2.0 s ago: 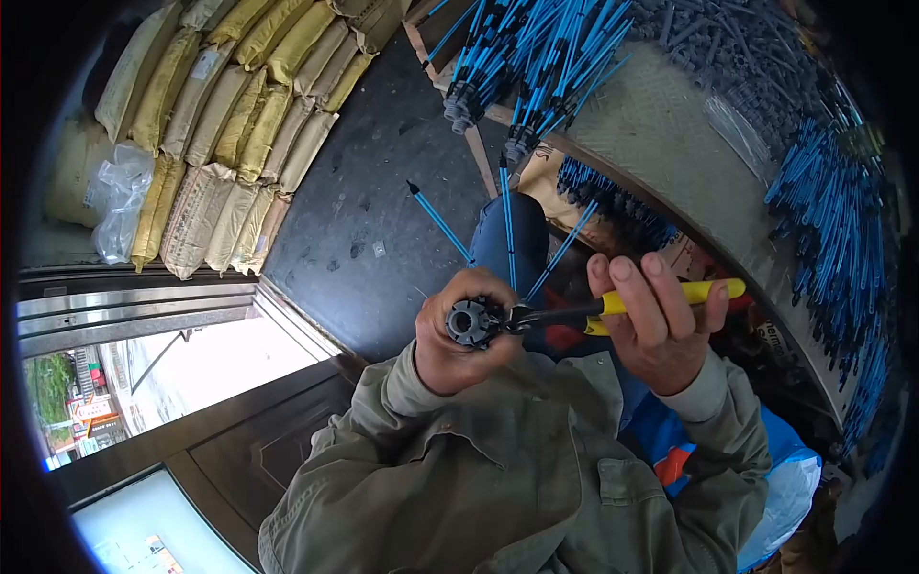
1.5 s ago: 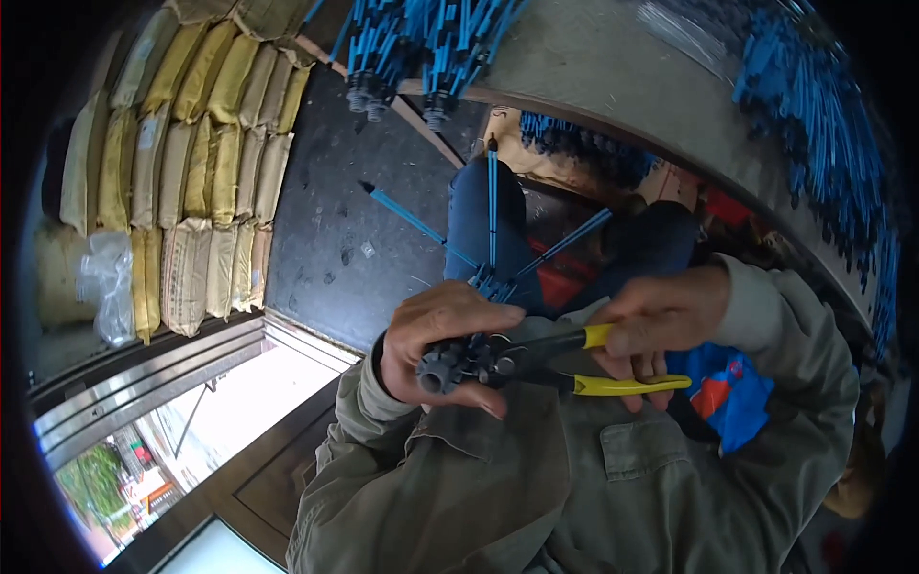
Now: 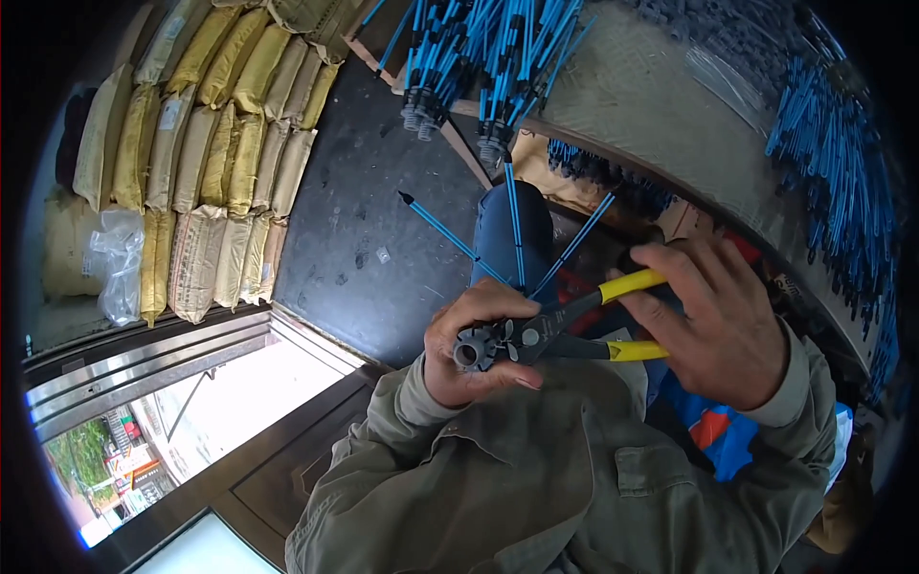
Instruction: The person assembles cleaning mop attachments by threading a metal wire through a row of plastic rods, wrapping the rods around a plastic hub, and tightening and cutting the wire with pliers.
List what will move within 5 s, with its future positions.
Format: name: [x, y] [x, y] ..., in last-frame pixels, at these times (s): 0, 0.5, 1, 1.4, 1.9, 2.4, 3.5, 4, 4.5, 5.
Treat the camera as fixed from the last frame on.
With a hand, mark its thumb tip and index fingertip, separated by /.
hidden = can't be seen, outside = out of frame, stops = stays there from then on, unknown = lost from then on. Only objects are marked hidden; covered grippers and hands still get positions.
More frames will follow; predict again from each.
yellow-handled pliers: [596, 324] [577, 322] [596, 336] [577, 341] [621, 328] [620, 319] [692, 131] stops
blue rod assembly with hub: [495, 319] [466, 321] [485, 329] [488, 324] [501, 332] [508, 321] [418, 358] [467, 362] [485, 338] [521, 345]
left hand: [538, 394]/[527, 309] [524, 383]/[501, 314] [522, 394]/[512, 324] [513, 394]/[503, 322] [496, 407]/[513, 318] [523, 392]/[536, 303] [320, 304]/[344, 283] [429, 303]/[460, 283] [478, 347]/[478, 300] [508, 350]/[515, 342]
right hand: [648, 329]/[638, 282] [579, 355]/[597, 315] [616, 376]/[625, 332] [582, 363]/[577, 332] [651, 357]/[631, 329] [673, 347]/[652, 316] [461, 371]/[430, 328] [460, 395]/[452, 363] [480, 365]/[489, 334] [521, 378]/[536, 341]

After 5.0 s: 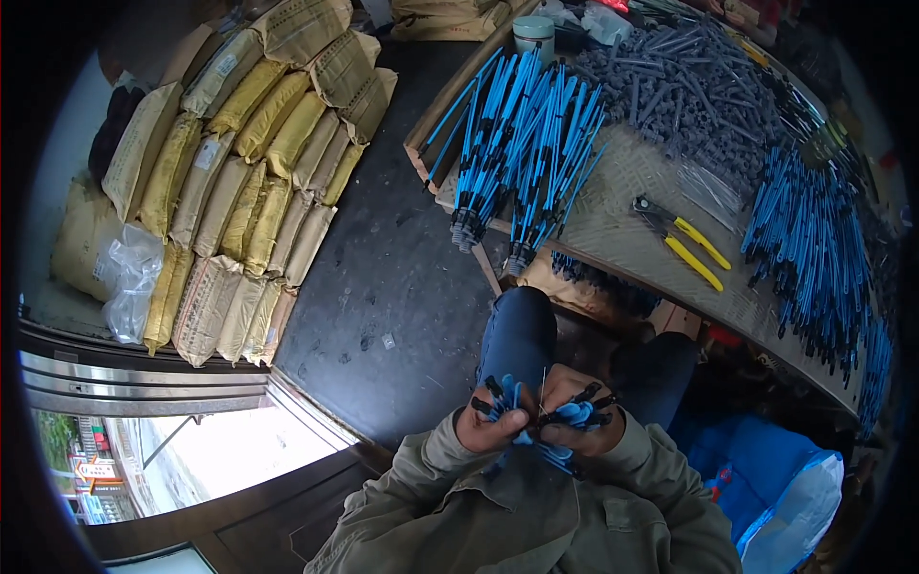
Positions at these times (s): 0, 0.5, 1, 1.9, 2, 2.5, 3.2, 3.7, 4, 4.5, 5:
blue rod assembly with hub: [534, 420] [554, 441] [552, 421] [533, 379] [532, 376] [530, 373] [546, 436] [548, 434] [560, 437] [555, 441] [563, 416]
gray plastic hub with long stem: hidden hidden hidden hidden hidden hidden [574, 370] [548, 432] [560, 432] [554, 437] [564, 408]
left hand: [524, 424]/[528, 419] [551, 426]/[544, 431] [545, 437]/[541, 423] [529, 392]/[535, 366] [529, 390]/[534, 364] [525, 392]/[532, 367] [531, 445]/[547, 416] [536, 446]/[549, 417] [549, 444]/[561, 419] [546, 446]/[549, 425] [552, 425]/[549, 400]
right hand: [536, 443]/[547, 416] [560, 453]/[571, 436] [566, 413]/[570, 399] [631, 269]/[607, 235] [638, 211]/[622, 192] [642, 75]/[654, 79] [591, 364]/[596, 349] [589, 419]/[562, 387] [569, 441]/[560, 404] [567, 440]/[568, 422] [575, 408]/[569, 397]

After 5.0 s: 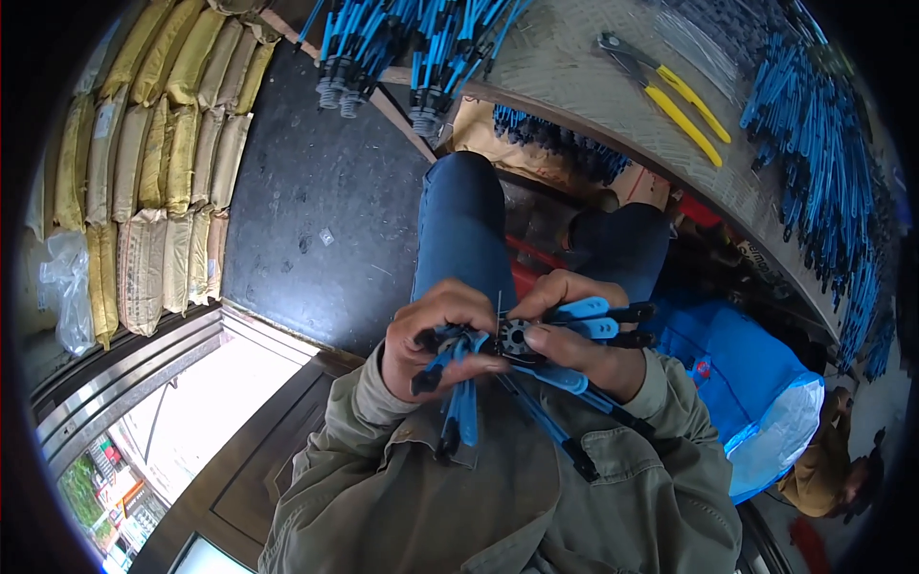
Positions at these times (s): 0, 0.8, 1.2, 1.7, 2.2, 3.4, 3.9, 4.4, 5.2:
blue rod assembly with hub: [517, 352] [502, 340] [509, 350] [489, 398] [487, 394] [469, 320] [499, 328] [468, 336] [485, 363]
gray plastic hub with long stem: [517, 339] [501, 323] [509, 338] [503, 392] [498, 385] [482, 326] [507, 336] [468, 339] [483, 358]
left hand: [501, 363]/[492, 325] [493, 352]/[483, 313] [494, 369]/[490, 318] [451, 379]/[472, 365] [467, 400]/[463, 373] [458, 365]/[429, 304] [473, 356]/[492, 306] [477, 366]/[465, 307] [516, 379]/[506, 332]
right hand: [535, 343]/[524, 322] [520, 363]/[520, 313] [512, 365]/[516, 309] [512, 419]/[509, 375] [508, 413]/[501, 370] [475, 355]/[499, 318] [485, 362]/[519, 318] [498, 371]/[497, 310] [508, 365]/[509, 349]

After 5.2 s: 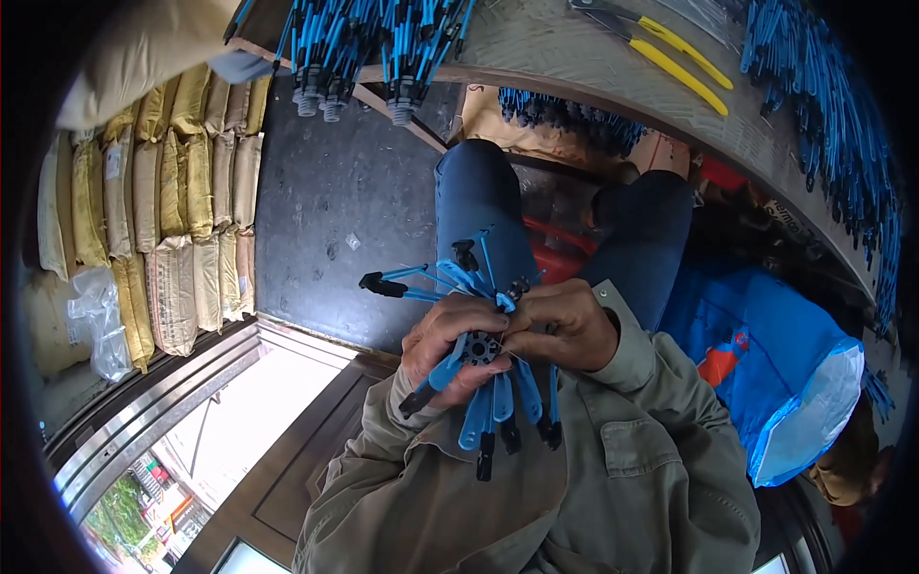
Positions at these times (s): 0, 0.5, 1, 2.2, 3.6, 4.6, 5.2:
yellow-handled pliers: [643, 37] [643, 37] [629, 41] [602, 297] [606, 354] [578, 320] [566, 340]
blue rod assembly with hub: [482, 352] [504, 342] [480, 312] [512, 359] [503, 357] [489, 341] [480, 345]
gray plastic hub with long stem: [480, 347] [486, 351] [453, 345] [504, 361] [492, 359] [464, 346] [455, 350]
left hand: [515, 367]/[498, 319] [525, 368]/[516, 331] [509, 359]/[488, 330] [529, 370]/[534, 337] [521, 387]/[532, 322] [515, 386]/[505, 314] [500, 392]/[508, 320]
right hand: [509, 353]/[509, 336] [526, 352]/[547, 338] [662, 74]/[682, 62] [620, 266]/[628, 267] [624, 378]/[622, 347] [594, 291]/[592, 284] [592, 358]/[576, 303]

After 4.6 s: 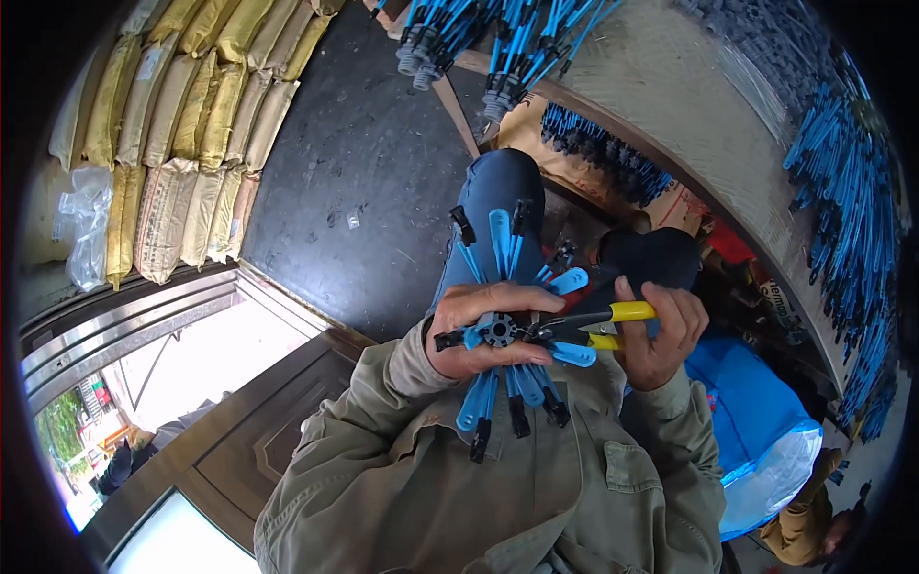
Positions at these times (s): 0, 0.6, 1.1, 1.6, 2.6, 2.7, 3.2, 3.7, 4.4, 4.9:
yellow-handled pliers: [599, 326] [587, 342] [579, 337] [575, 320] [608, 331] [607, 330] [754, 153] [736, 114] [733, 107] [733, 107]
blue rod assembly with hub: [503, 333] [493, 335] [496, 330] [503, 325] [513, 326] [511, 311] [258, 122] outside outside hidden
bunch of blue rod assemblies: [488, 40] [488, 40] [488, 40] [488, 40] [488, 40] [488, 40] [488, 40] [488, 40] outside outside
left hand: [543, 375]/[546, 304] [526, 380]/[551, 309] [528, 387]/[540, 310] [541, 368]/[536, 300] [530, 392]/[539, 328] [530, 385]/[538, 316] unknown
right hand: [619, 301]/[624, 293] [607, 363]/[609, 307] [610, 359]/[600, 321] [582, 338]/[589, 309] [634, 363]/[639, 337] [623, 367]/[636, 341] [779, 177]/[809, 171] [793, 137]/[820, 131] [574, 43]/outside outside

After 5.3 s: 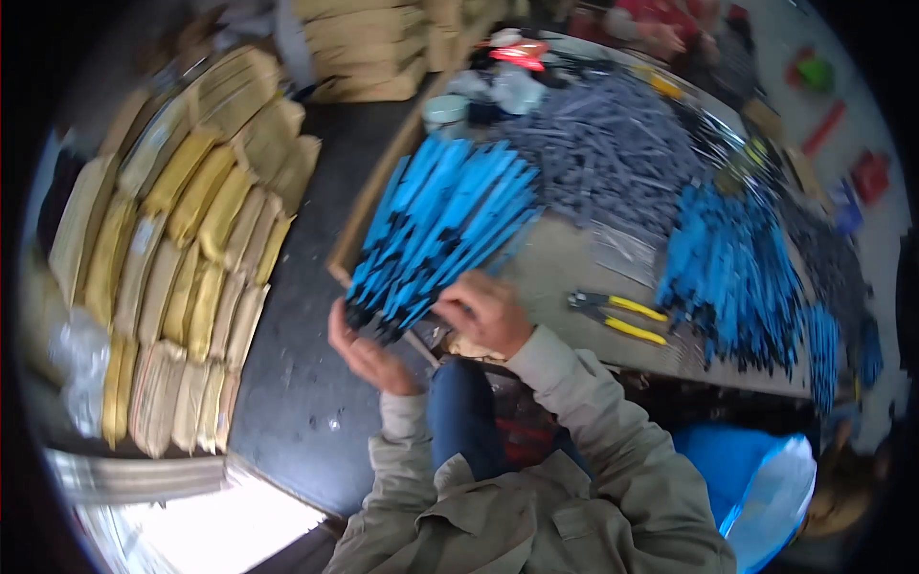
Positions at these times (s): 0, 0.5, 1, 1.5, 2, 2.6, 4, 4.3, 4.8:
blue hinged rod with black tips: hidden hidden hidden hidden hidden [736, 238] [642, 361] [621, 366] [612, 388]
left hand: [354, 336]/[336, 306] [499, 387]/[498, 369] [543, 443]/[542, 432] [538, 433]/[534, 423] [529, 426]/[529, 419] [534, 429]/[532, 422] [631, 327]/[621, 297] [594, 329]/[601, 338] [590, 342]/[601, 339]
right hand: [437, 306]/[450, 303] [612, 398]/[610, 383] [674, 445]/[678, 445] [741, 212]/[744, 215] [744, 208]/[744, 214] [735, 229]/[739, 219] [641, 370]/[653, 367] [704, 262]/[705, 259] [730, 227]/[731, 230]

